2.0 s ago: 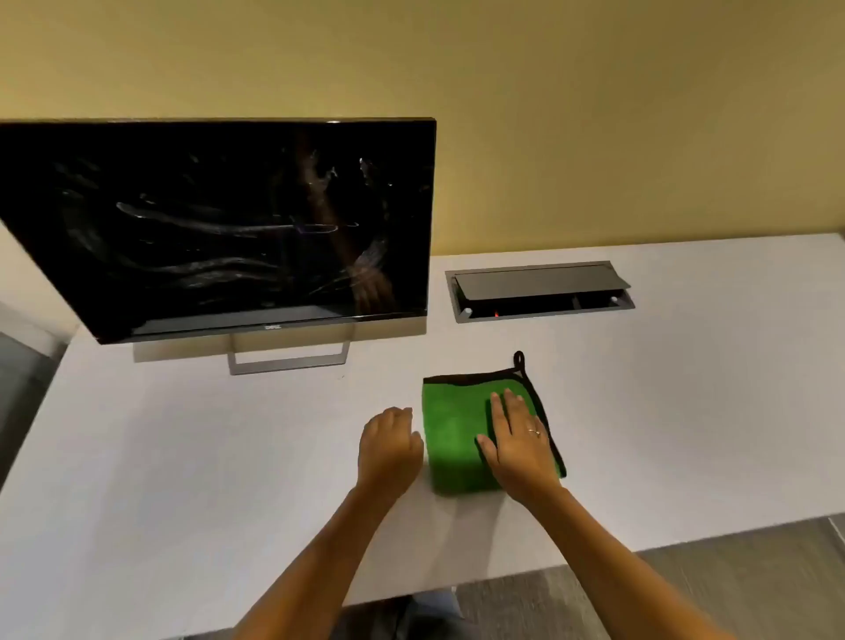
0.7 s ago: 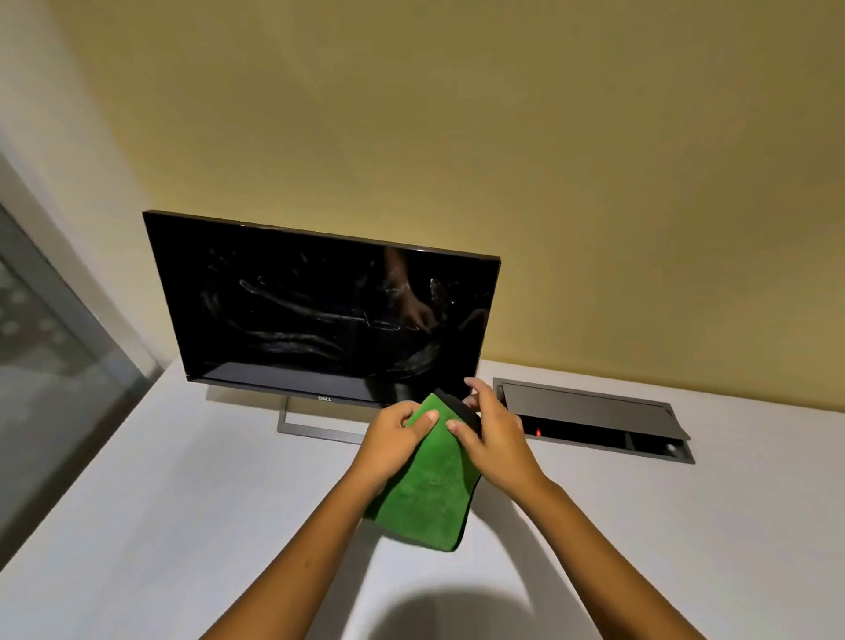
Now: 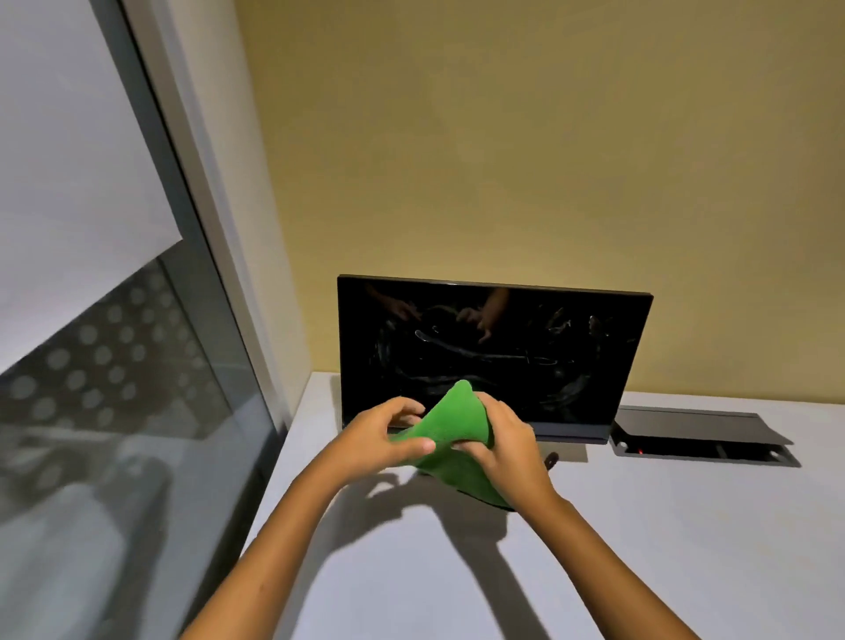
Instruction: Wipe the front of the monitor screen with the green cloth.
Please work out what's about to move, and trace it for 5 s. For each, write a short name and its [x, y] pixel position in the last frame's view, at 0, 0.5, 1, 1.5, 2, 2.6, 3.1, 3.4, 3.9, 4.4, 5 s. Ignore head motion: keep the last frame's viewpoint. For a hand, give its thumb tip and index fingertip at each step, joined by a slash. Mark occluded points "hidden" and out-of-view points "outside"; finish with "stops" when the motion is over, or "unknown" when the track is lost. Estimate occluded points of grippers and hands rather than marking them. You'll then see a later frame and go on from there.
green cloth with dark trim: [461, 442] [383, 436] [441, 420] [484, 384] [469, 374] [400, 321] [391, 345] [384, 335] [387, 349] [388, 337] [478, 345]
left hand: [434, 444]/[432, 419] [391, 405]/[395, 407] [387, 355]/[388, 334] [461, 348]/[455, 351] [428, 330]/[439, 323] [322, 295]/[355, 267] [313, 290]/[354, 271] [316, 286]/[356, 270] [317, 290]/[354, 272] [315, 293]/[353, 272] [335, 299]/[357, 262]
right hand: [453, 441]/[462, 394] [367, 439]/[409, 361] [417, 406]/[431, 351] [438, 403]/[454, 353] [474, 400]/[451, 334] [404, 331]/[390, 275] [375, 329]/[359, 301] [370, 313]/[361, 283] [364, 334]/[350, 309] [377, 316]/[358, 296] [460, 348]/[460, 297]

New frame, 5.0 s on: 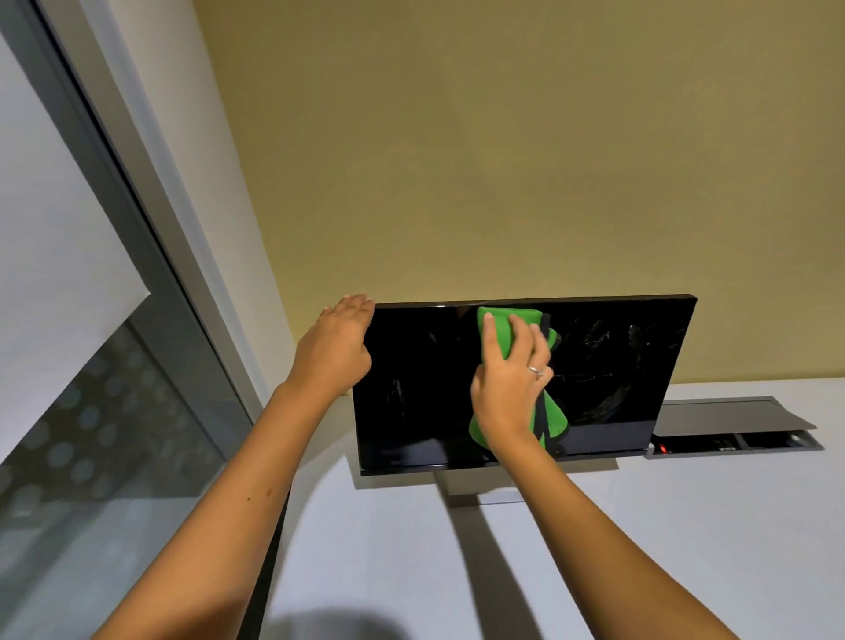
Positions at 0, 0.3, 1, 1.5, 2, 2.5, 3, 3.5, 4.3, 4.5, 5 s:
green cloth with dark trim: [518, 376] [473, 377] [490, 374] [466, 355] [449, 336] [592, 341] [472, 340] [589, 339] [714, 362] [693, 367] [532, 357]
left hand: [347, 337]/[367, 289] [353, 346]/[366, 294] [356, 349]/[364, 294] [341, 343]/[342, 301] [347, 345]/[352, 302] [344, 347]/[345, 301] [347, 351]/[348, 311] [433, 339]/[427, 289] [460, 338]/[457, 290] [456, 343]/[462, 290] [446, 351]/[460, 295]
right hand: [493, 377]/[491, 321] [458, 370]/[429, 330] [465, 380]/[443, 325] [438, 355]/[414, 295] [393, 320]/[386, 297] [549, 323]/[531, 290] [420, 337]/[409, 308] [546, 324]/[529, 289] [717, 344]/[720, 294] [678, 354]/[703, 305] [493, 353]/[482, 313]

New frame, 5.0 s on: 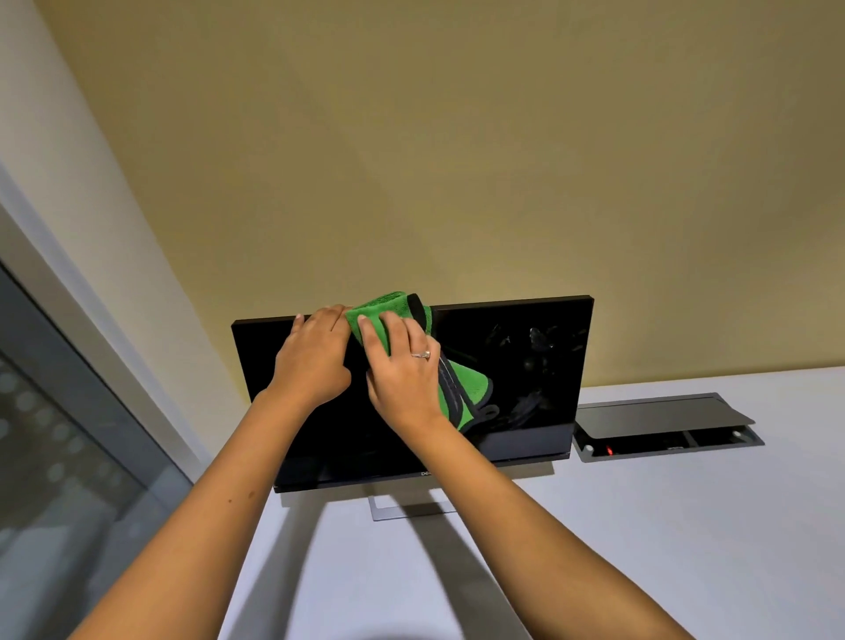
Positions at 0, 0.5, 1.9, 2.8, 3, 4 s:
green cloth with dark trim: [420, 363] [526, 379] [513, 390] [570, 401] [560, 374] [577, 406]
left hand: [333, 361]/[350, 304] [328, 357]/[350, 300] [441, 348]/[447, 289] [450, 346]/[465, 291] stops
right hand: [381, 361]/[366, 322] [496, 363]/[513, 321] [480, 387]/[464, 349] [541, 386]/[541, 343] [534, 358]/[535, 312] [546, 394]/[545, 353]

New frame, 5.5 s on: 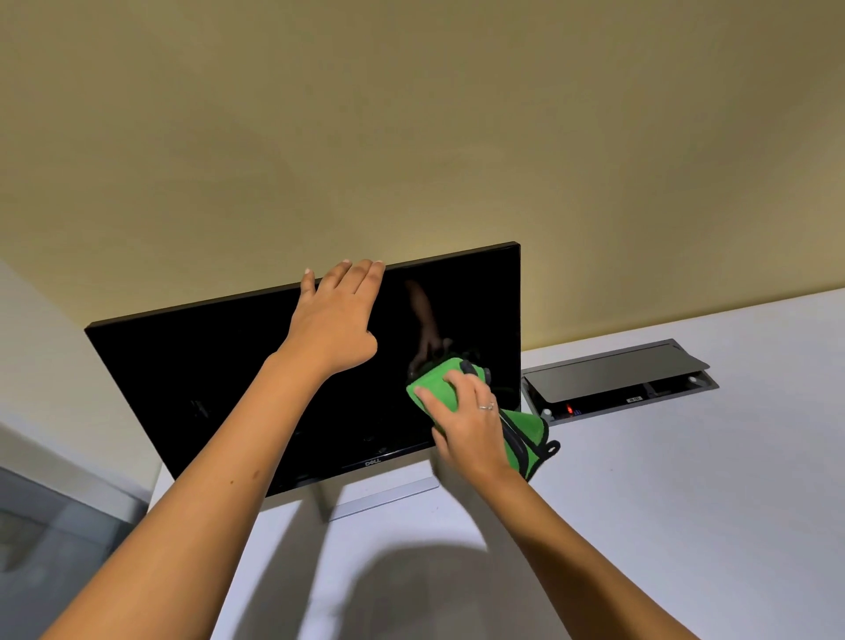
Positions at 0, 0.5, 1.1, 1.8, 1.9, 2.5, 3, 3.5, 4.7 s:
green cloth with dark trim: [478, 417] [443, 390] [421, 370] [374, 389] [339, 387] [300, 398] [282, 461] [207, 444] [275, 533]
left hand: [358, 324]/[377, 256] [362, 331]/[378, 260] [242, 378]/[251, 296] [131, 405]/[140, 318] [124, 403]/[140, 319] [98, 394]/[96, 316] [74, 421]/[126, 407] [50, 427]/[125, 417] [78, 457]/[149, 443]
right hand: [444, 422]/[426, 383] [397, 396]/[381, 354] [389, 368]/[391, 323] [343, 391]/[320, 343] [316, 390]/[282, 344] [267, 400]/[235, 356] [254, 452]/[211, 439] [161, 428]/[141, 414] [239, 545]/[209, 507]

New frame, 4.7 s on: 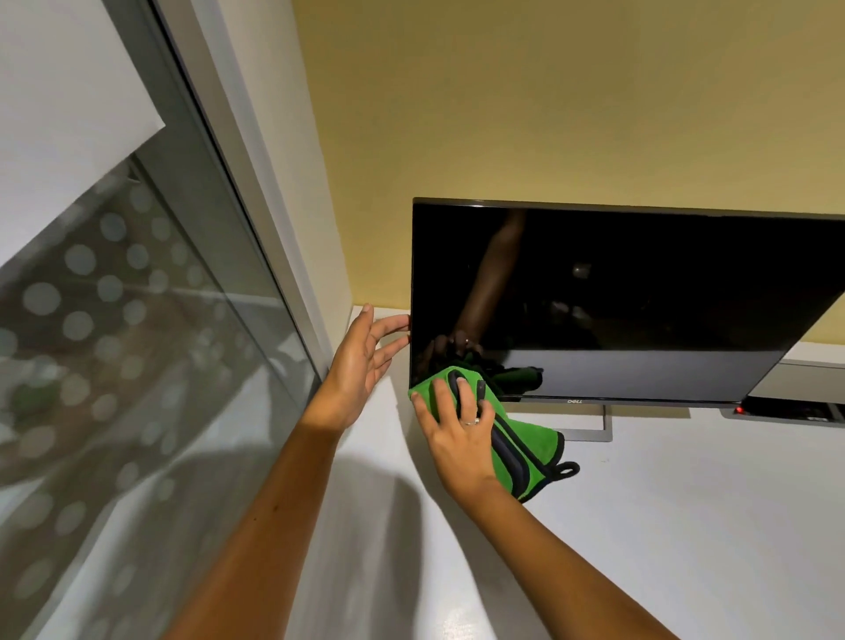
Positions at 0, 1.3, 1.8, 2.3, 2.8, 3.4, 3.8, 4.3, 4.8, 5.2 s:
green cloth with dark trim: [486, 433] [524, 392] [523, 370] [624, 402] [614, 367] [650, 329] [621, 408] [720, 356] [677, 404] [692, 399]
left hand: [370, 312]/[412, 318] [393, 280]/[418, 277] [403, 275]/[425, 279] [478, 229]/[464, 181] [537, 229]/[529, 188] [522, 221]/[526, 185] [527, 221]/[526, 187] [604, 230]/[595, 189] [652, 241]/[650, 194] [665, 258]/[662, 196]
right hand: [448, 433]/[427, 392] [497, 389]/[470, 345] [497, 361]/[467, 321] [605, 381]/[610, 334] [582, 362]/[553, 317] [613, 310]/[616, 251] [593, 413]/[560, 366] [680, 334]/[696, 282] [651, 381]/[671, 334] [663, 373]/[680, 329]

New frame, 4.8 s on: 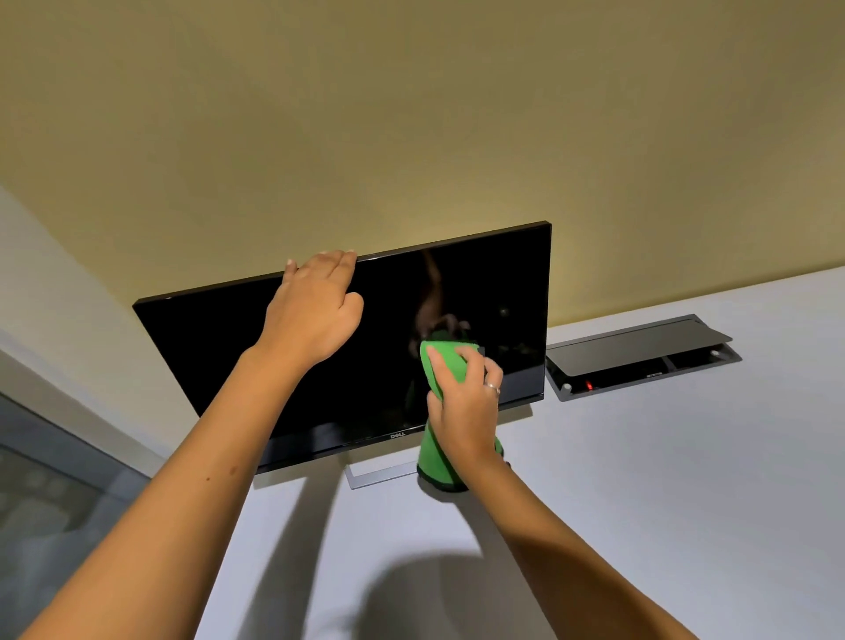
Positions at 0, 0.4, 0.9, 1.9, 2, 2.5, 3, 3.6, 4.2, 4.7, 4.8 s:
green cloth with dark trim: [458, 413] [469, 404] [449, 390] [501, 428] [512, 444] [498, 393] [530, 327] [548, 341] [542, 319] [549, 422] [551, 437]
left hand: [345, 291]/[349, 250] [361, 302]/[361, 249] [361, 305]/[362, 251] [359, 302]/[360, 251] [360, 302]/[361, 251] [365, 303]/[360, 250] [455, 282]/[452, 230] [462, 288]/[459, 235] stops
right hand: [437, 398]/[434, 353] [445, 388]/[441, 347] [426, 369]/[426, 326] [470, 420]/[459, 382] [476, 431]/[465, 394] [473, 389]/[457, 351] [505, 322]/[515, 280] [517, 335]/[528, 293] [509, 308]/[536, 262] [515, 415]/[532, 377] [515, 426]/[532, 389]

